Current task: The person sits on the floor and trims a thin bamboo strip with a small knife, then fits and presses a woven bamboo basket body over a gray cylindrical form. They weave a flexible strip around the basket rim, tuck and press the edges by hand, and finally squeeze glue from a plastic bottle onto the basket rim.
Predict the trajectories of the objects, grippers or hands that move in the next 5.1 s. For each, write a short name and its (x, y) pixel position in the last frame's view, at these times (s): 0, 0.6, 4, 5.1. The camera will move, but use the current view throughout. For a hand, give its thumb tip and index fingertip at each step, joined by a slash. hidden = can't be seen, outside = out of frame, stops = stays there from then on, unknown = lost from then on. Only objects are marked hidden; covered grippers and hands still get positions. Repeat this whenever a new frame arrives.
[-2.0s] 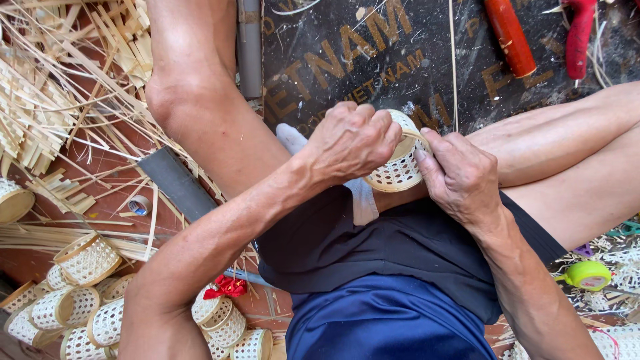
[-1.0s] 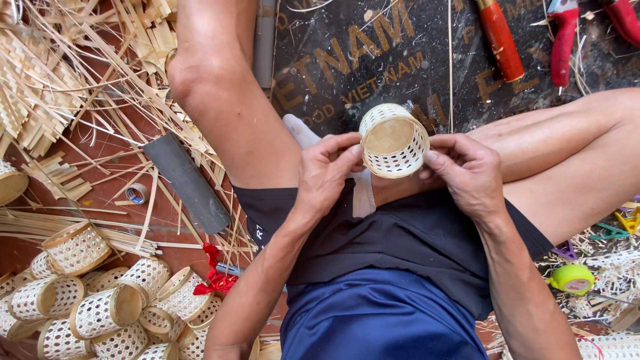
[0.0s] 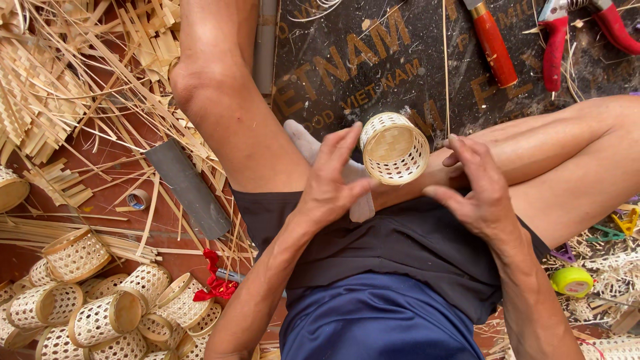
small woven bamboo basket: (394, 149) (402, 149) (423, 144) (401, 174)
left hand: (371, 181)/(361, 129) (373, 181)/(376, 126) (441, 177)/(371, 95) (418, 186)/(347, 136)
right hand: (429, 178)/(448, 129) (414, 178)/(426, 121) unknown

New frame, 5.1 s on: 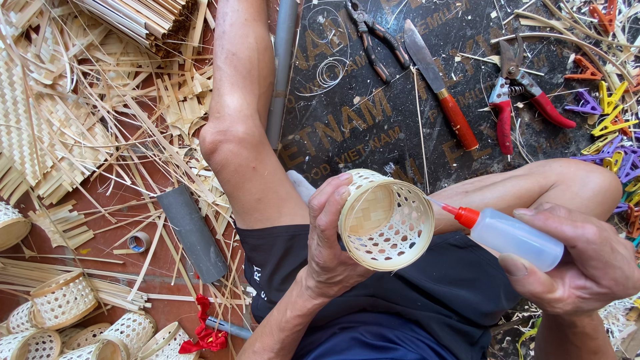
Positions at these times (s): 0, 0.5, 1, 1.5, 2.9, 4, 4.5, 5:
small woven bamboo basket: (385, 220) (387, 221) (367, 211) (367, 210) (392, 196) (400, 203) (408, 220) (415, 241)
plastic glue bottle with red nozzle: (508, 236) (506, 239) (512, 258) (495, 257) (469, 271) (464, 270) (477, 274) (494, 255)
left hand: (400, 232)/(343, 189) (405, 237)/(347, 188) (383, 218)/(329, 196) (382, 214)/(337, 199) (417, 233)/(350, 166) (421, 232)/(360, 173) (419, 246)/(374, 183) (418, 265)/(392, 203)
right hand: (506, 245)/(537, 214) (499, 243)/(532, 215) (501, 265)/(538, 233) (495, 265)/(524, 240) (466, 281)/(486, 240) (461, 280)/(482, 240) (475, 280)/(499, 242) (493, 266)/(516, 230)

